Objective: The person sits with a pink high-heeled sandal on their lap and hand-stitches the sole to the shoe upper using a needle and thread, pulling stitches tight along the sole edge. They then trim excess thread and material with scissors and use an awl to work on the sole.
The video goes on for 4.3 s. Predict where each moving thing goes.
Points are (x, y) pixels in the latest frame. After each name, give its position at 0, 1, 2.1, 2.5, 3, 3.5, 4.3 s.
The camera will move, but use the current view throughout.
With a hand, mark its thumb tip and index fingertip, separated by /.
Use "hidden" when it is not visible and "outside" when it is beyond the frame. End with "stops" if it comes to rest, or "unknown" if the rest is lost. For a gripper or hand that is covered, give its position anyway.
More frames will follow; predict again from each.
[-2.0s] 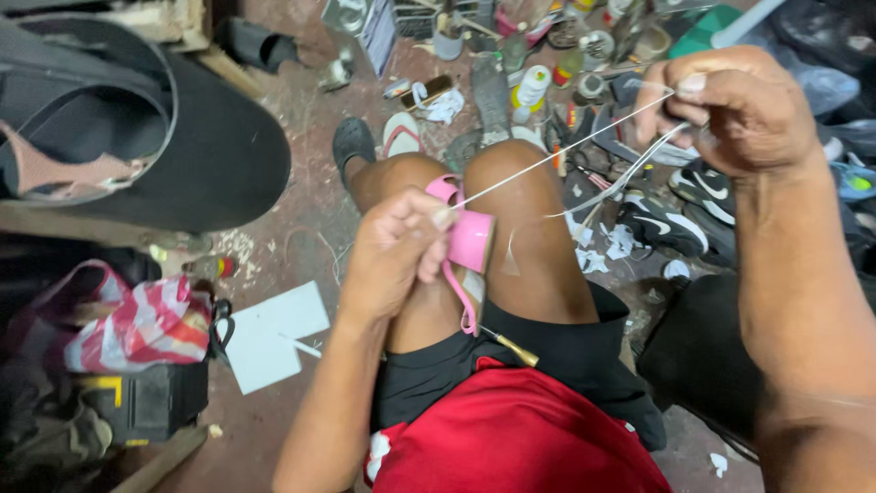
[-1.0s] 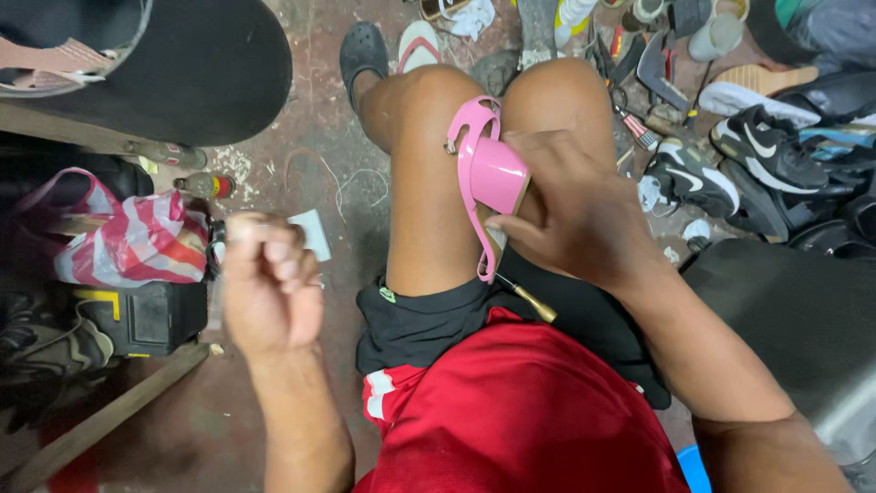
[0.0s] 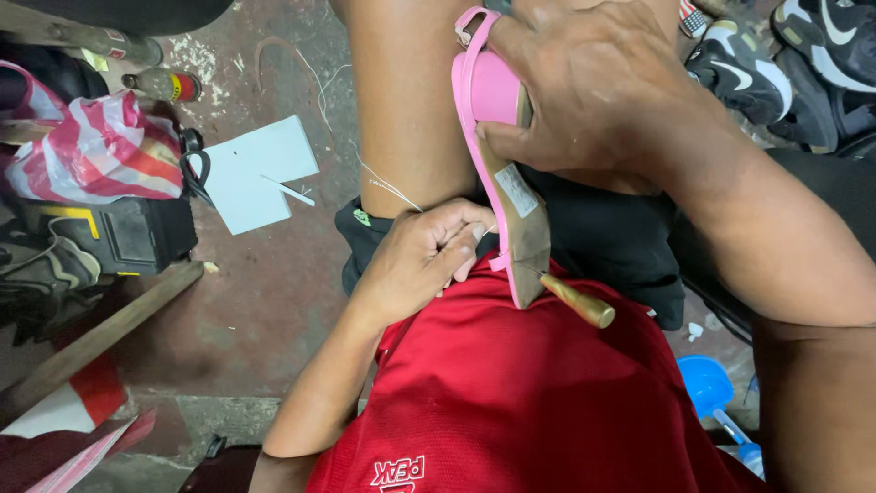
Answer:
pink high-heeled sandal: (501, 162) (482, 127) (482, 127) (479, 115) (517, 100) stops
wooden-handled stitching awl: (575, 300) (544, 233) (542, 238) (541, 243) (631, 208) (726, 170) hidden
white thread: (400, 194) (364, 170) (500, 215) (516, 221) (545, 213) (586, 206) (584, 202)
left hand: (469, 240)/(495, 226) (470, 223)/(491, 213) (480, 210)/(490, 211) (491, 206)/(501, 209) (454, 198)/(455, 194) (461, 201)/(455, 195) (458, 195)/(456, 192)
right hand: (487, 139)/(481, 34) (550, 241)/(540, 217) (544, 237)/(557, 230) (544, 238)/(624, 234) (647, 196)/(704, 192) (738, 181)/(755, 159) (709, 200)/(707, 136)

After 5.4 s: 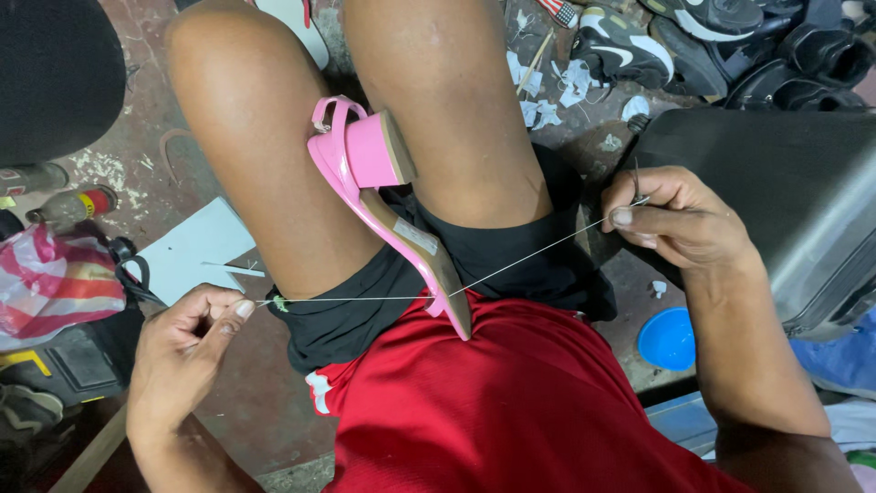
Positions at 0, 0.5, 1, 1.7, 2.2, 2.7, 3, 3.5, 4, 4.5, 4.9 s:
pink high-heeled sandal: (383, 216) (383, 216) (383, 216) (383, 216) (400, 209) (414, 210) (415, 205) (416, 205) (424, 205) (414, 198) (409, 196)
wooden-handled stitching awl: (637, 189) (647, 166) (670, 151) (507, 229) (469, 278) (463, 292) (457, 290) (466, 288) (486, 287) (466, 276) (464, 275)
white thread: (458, 292) (468, 279) (439, 291) (467, 280) (454, 288) (458, 297) (453, 293) (464, 291) (502, 268) (477, 256) (460, 249)
left hand: (245, 309)/(240, 308) (189, 302)/(190, 310) (298, 313)/(309, 283) (398, 274)/(401, 270) (428, 260)/(435, 262) (434, 264)/(443, 260) (432, 262)/(442, 262) (447, 259)/(452, 270) (451, 294)/(452, 273) (440, 289)/(433, 258) (430, 283)/(421, 253)
right hand: (627, 216)/(618, 219) (631, 195)/(624, 206) (644, 175)/(632, 128) (527, 243)/(509, 234) (496, 284)/(469, 271) (495, 300)/(468, 286) (493, 297)/(463, 282) (505, 300)/(470, 279) (529, 309)/(490, 273) (511, 298)/(471, 265) (487, 287)/(446, 258)

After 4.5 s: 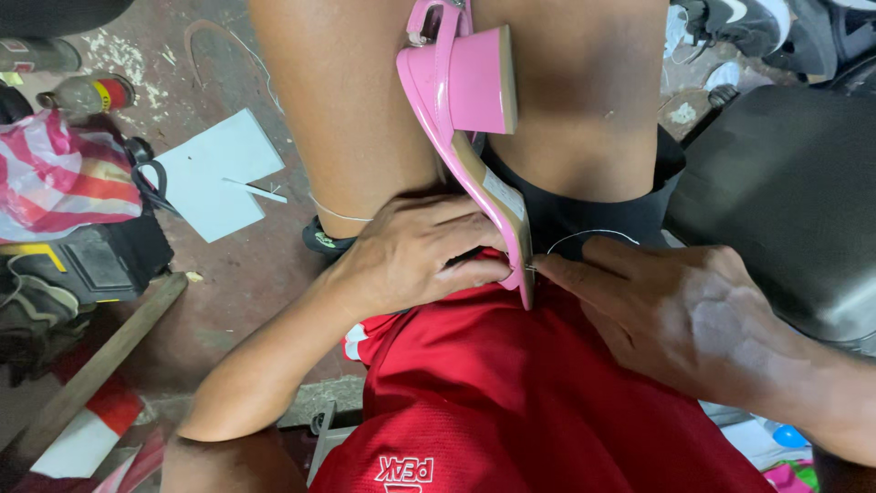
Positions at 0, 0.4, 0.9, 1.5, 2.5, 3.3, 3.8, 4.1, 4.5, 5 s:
pink high-heeled sandal: (474, 157) (464, 153) (457, 148) (472, 155) stops
wooden-handled stitching awl: (534, 266) (531, 263) (527, 261) (523, 258) (529, 250) (602, 224) (620, 247) (611, 248) stops
white thread: (554, 246) (532, 233) (472, 227) (491, 256) (511, 252) (574, 238) (623, 247) (609, 250) (611, 250) (614, 235)
left hand: (502, 277)/(500, 240) (488, 266)/(483, 230) (474, 251)/(471, 213) (456, 250)/(467, 250) (490, 249)/(500, 243) (513, 235)/(516, 216) (620, 269)/(624, 245) (603, 254)/(610, 236) (605, 267)/(626, 228) (591, 249)/(590, 235)
right hand: (585, 300)/(543, 255) (555, 281)/(511, 240) (529, 262)/(524, 248) (552, 273)/(545, 252) (563, 269)/(558, 257) (612, 231)/(669, 220) (629, 251)/(694, 252) (610, 263)/(654, 252) (612, 259)/(660, 249) (619, 255)/(652, 240)

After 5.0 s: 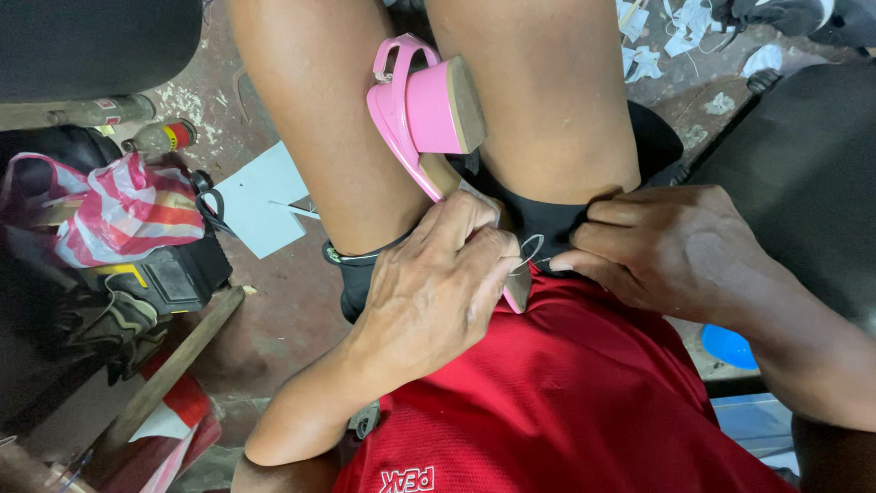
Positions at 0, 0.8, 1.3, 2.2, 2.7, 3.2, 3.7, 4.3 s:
wooden-handled stitching awl: (550, 260) (589, 287) (603, 279) (604, 274) (634, 273) (624, 227) hidden hidden
white thread: (530, 251) (543, 267) (550, 271) (540, 269) (565, 281) (530, 248) (503, 279) (501, 264)
left hand: (508, 265)/(504, 252) (515, 267)/(514, 249) (534, 265)/(520, 251) (519, 268)/(529, 236) (527, 292)/(570, 209) (532, 320)/(540, 172) (529, 313)/(521, 161) (406, 267)/(405, 228)
right hand: (560, 267)/(597, 250) (544, 304)/(539, 250) (561, 286)/(555, 266) (568, 283)/(565, 273) (596, 286)/(587, 281) (587, 198)/(594, 199) (587, 274)/(576, 242) (509, 325)/(514, 239)

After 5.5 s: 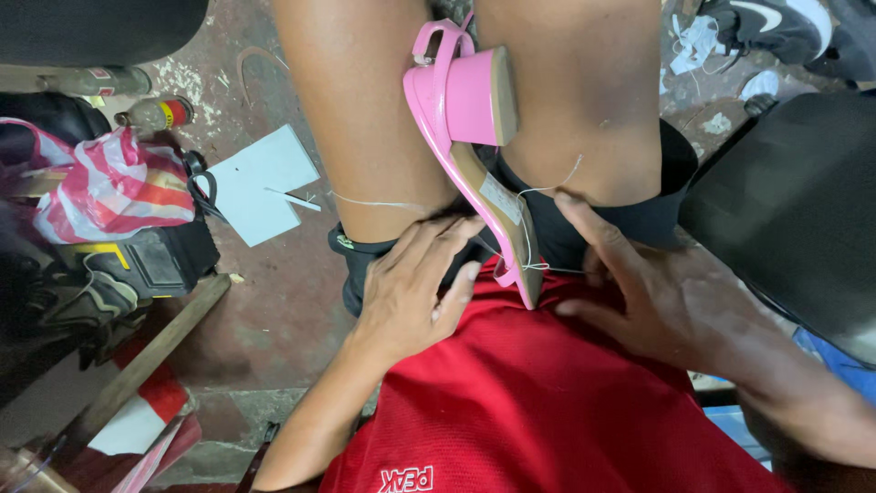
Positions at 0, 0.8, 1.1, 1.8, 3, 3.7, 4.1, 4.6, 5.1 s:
wooden-handled stitching awl: hidden (582, 266) (583, 245) (586, 185) (597, 259) (523, 291) (521, 281) (548, 275) (537, 263)
white thread: (537, 264) (535, 264) (542, 266) (526, 237) (543, 285) (526, 295) (518, 282) (543, 267) (496, 244)
left hand: (475, 265)/(477, 223) (464, 259)/(426, 273) (474, 264)/(468, 244) (491, 251)/(446, 235) (496, 248)/(512, 225) (500, 258)/(507, 241) (502, 249)/(501, 242) (508, 285)/(511, 253) (508, 282)/(505, 252)
right hand: (567, 311)/(569, 196) (553, 276)/(556, 260) (581, 272)/(585, 260) (567, 207)/(580, 237) (625, 275)/(610, 250) (557, 302)/(532, 287) (556, 298)/(529, 272) (594, 301)/(563, 265) (576, 284)/(551, 258)

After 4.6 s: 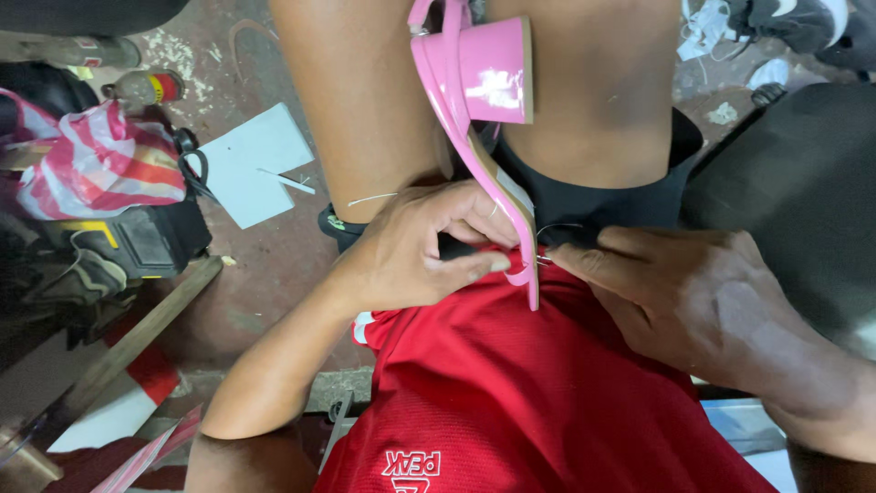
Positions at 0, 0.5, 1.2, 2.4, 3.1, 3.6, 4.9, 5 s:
pink high-heeled sandal: (485, 153) (473, 141) (459, 120) (481, 137) (458, 144) (462, 142) (494, 124) (499, 118)
wooden-handled stitching awl: (547, 256) (536, 243) hidden (579, 224) (521, 233) (524, 230) (589, 254) (594, 256)
white thread: (542, 246) (492, 221) (407, 151) (440, 257) (484, 237) (494, 235) (586, 233) (582, 206)
left hand: (504, 265)/(508, 230) (505, 262)/(502, 230) (495, 242)/(491, 206) (411, 252)/(423, 266) (469, 234)/(480, 226) (472, 237)/(486, 226) (575, 233)/(581, 218) (567, 220)/(574, 208)
right hand: (595, 284)/(563, 245) (577, 265)/(551, 238) (554, 250)/(530, 224) (555, 233)/(527, 220) (555, 245)/(528, 227) (559, 237)/(537, 224) (595, 259)/(635, 231) (576, 279)/(592, 236)

